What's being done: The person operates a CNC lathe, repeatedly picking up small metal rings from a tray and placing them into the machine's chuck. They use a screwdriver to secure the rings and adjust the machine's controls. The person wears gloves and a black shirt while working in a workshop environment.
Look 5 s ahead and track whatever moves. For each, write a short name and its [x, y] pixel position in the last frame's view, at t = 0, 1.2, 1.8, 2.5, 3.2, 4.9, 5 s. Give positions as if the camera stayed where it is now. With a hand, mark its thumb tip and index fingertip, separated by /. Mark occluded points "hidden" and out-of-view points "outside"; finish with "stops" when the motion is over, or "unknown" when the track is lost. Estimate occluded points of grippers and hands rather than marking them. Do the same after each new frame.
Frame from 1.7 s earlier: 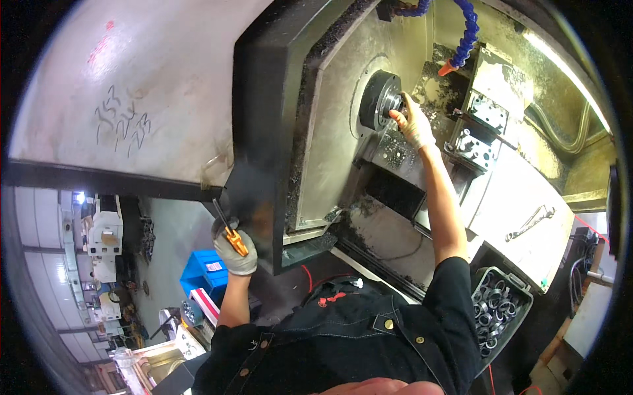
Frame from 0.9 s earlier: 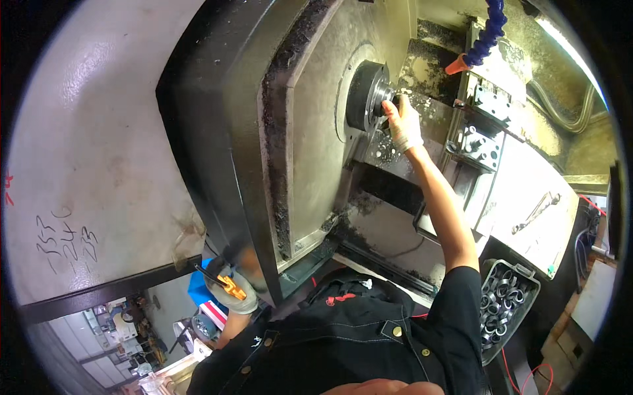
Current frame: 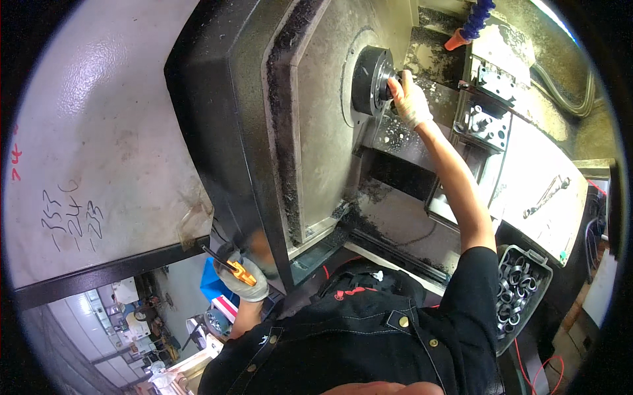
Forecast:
orange-handled air blow gun: [238, 271] [242, 252] [219, 262] [219, 225] [303, 288] [316, 344] [313, 344]
black sliding lathe door with grid window: [229, 158] [229, 158] [229, 158] [240, 237] [243, 296] [339, 328] [339, 328]
small metal ring: [399, 79] [400, 85] [382, 103] [382, 103] hidden hidden hidden
small metal ring: hidden hidden [369, 201] [318, 271] [359, 294] [314, 296] [309, 296]
left hand: [244, 261]/[223, 259] [245, 252]/[237, 240] [223, 261]/[212, 258] [224, 231]/[208, 221] [309, 295]/[301, 285] [318, 350]/[316, 342] [316, 349]/[313, 341]
right hand: [389, 79]/[401, 80] [390, 89]/[398, 75] [360, 178]/[354, 181] [304, 266]/[304, 251] [351, 283]/[354, 275] [305, 290]/[307, 292] [301, 290]/[302, 291]

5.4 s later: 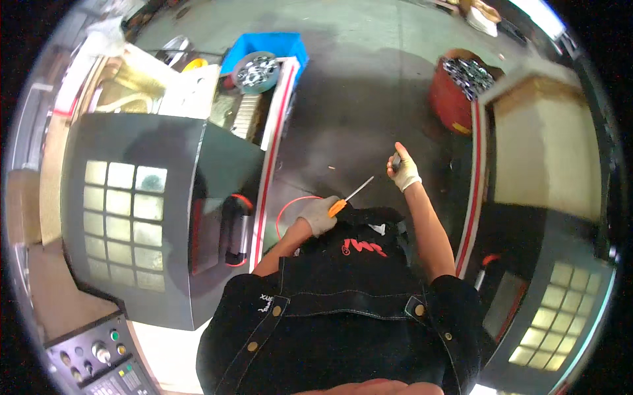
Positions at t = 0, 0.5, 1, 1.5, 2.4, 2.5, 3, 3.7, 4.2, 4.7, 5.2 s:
orange-handled air blow gun: [340, 205] [309, 186] [294, 167] [288, 195] [234, 233] [234, 236] [224, 242] [194, 235] [179, 233] [183, 231] [211, 244]
gray sliding lathe door with grid window: [153, 217] [153, 217] [153, 217] [154, 218] [166, 317] [159, 299] stops
small metal ring: [396, 161] [322, 118] [249, 109] [237, 144] [222, 202] [228, 200] [182, 213] [142, 216] [155, 217] [148, 218] [146, 220]
small metal ring: hidden hidden hidden hidden [134, 233] [134, 233] [134, 233] [144, 229] [153, 217] [147, 219] [148, 224]
left hand: [333, 217]/[338, 204] [308, 198]/[307, 184] [301, 171]/[288, 163] [293, 191]/[277, 190] [239, 228]/[235, 235] [239, 233]/[236, 240] [227, 239]/[223, 245] [197, 234]/[197, 240] [184, 229]/[182, 235] [187, 228]/[186, 233] [212, 236]/[203, 239]
right hand: [398, 144]/[395, 152] [320, 108]/[322, 112] [251, 107]/[248, 113] [204, 144]/[209, 152] [221, 206]/[226, 210] [227, 202]/[232, 206] [184, 215]/[188, 219] [144, 233]/[145, 225] [149, 218]/[153, 219] [145, 220]/[148, 221] [146, 227]/[145, 224]

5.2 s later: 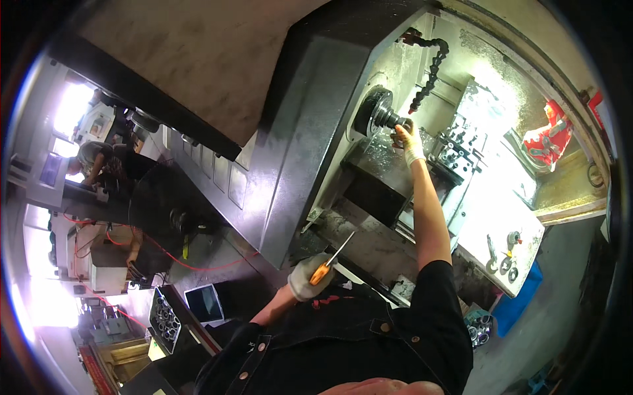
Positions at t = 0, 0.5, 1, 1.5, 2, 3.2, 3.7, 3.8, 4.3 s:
orange-handled air blow gun: [322, 271] [307, 278] [200, 251] [201, 217] [210, 222] [205, 176] [234, 173] [244, 170] [226, 188]
gray sliding lathe door with grid window: [272, 168] [272, 168] [272, 168] [272, 168] [272, 168] [272, 168] [272, 168] [272, 168] [246, 186]
small metal ring: [407, 124] [405, 121] [399, 123] [398, 120] [401, 120] [397, 121] [388, 124] hidden hidden
small metal ring: [398, 141] [398, 143] [398, 144] [398, 146] [392, 174] [395, 145] [370, 196] [351, 232] [307, 271]
left hand: [332, 274]/[333, 260] [317, 284]/[322, 271] [223, 253]/[220, 238] [222, 213]/[216, 203] [229, 222]/[222, 212] [205, 171]/[206, 153] [238, 175]/[231, 158] [242, 179]/[233, 162] [232, 197]/[225, 178]
right hand: [397, 125]/[403, 119] [396, 126]/[408, 114] [396, 125]/[405, 115] [396, 127]/[401, 121] [385, 155]/[398, 146] [398, 123]/[407, 117] [377, 173]/[370, 170] [345, 212]/[340, 203] [313, 258]/[308, 253]

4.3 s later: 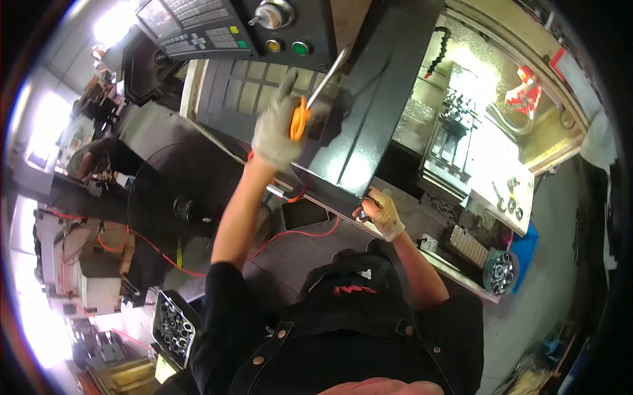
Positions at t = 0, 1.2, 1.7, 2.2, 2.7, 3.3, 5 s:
orange-handled air blow gun: [302, 115] [399, 316] [405, 322] [408, 328] [370, 340] [335, 356] [265, 374]
gray sliding lathe door with grid window: [321, 114] [454, 169] stops
small metal ring: [363, 214] [436, 312] [496, 289] hidden hidden hidden hidden
left hand: [306, 124]/[304, 104] [390, 321]/[396, 313] [398, 327]/[408, 319] [401, 328]/[409, 327] [366, 338]/[373, 343] [330, 351]/[330, 356] [262, 369]/[264, 376]
right hand: [366, 202]/[360, 199] [448, 307]/[445, 305] [483, 291]/[484, 287] [375, 364]/[373, 365] [311, 349]/[306, 348] [235, 342]/[239, 340] [175, 339]/[177, 343]

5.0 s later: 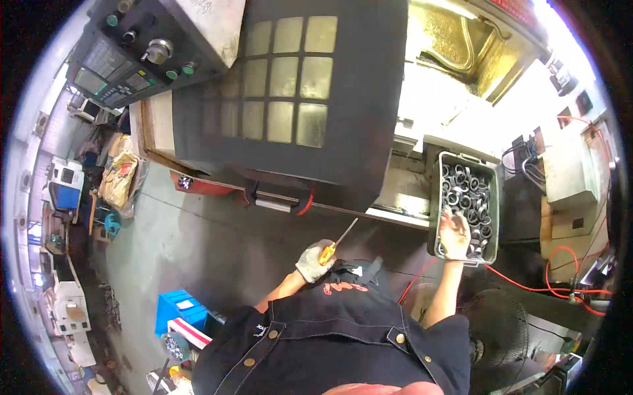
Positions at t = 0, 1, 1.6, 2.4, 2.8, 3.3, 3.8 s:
orange-handled air blow gun: [329, 251] [307, 226] [324, 202] [317, 202] [313, 215] [319, 208] [320, 192]
small metal ring: [450, 214] [394, 109] [399, 66] [359, 111] [318, 84] [351, 112] [346, 132]
left hand: [335, 259]/[332, 244] [313, 230]/[311, 218] [332, 208]/[327, 194] [323, 208]/[318, 194] [318, 219]/[312, 205] [318, 217]/[313, 215] [320, 200]/[317, 207]
right hand: [464, 219]/[460, 215] [400, 112]/[391, 113] [394, 69]/[401, 68] [347, 124]/[352, 122] [306, 101]/[308, 99] [346, 122]/[347, 116] [341, 136]/[345, 126]

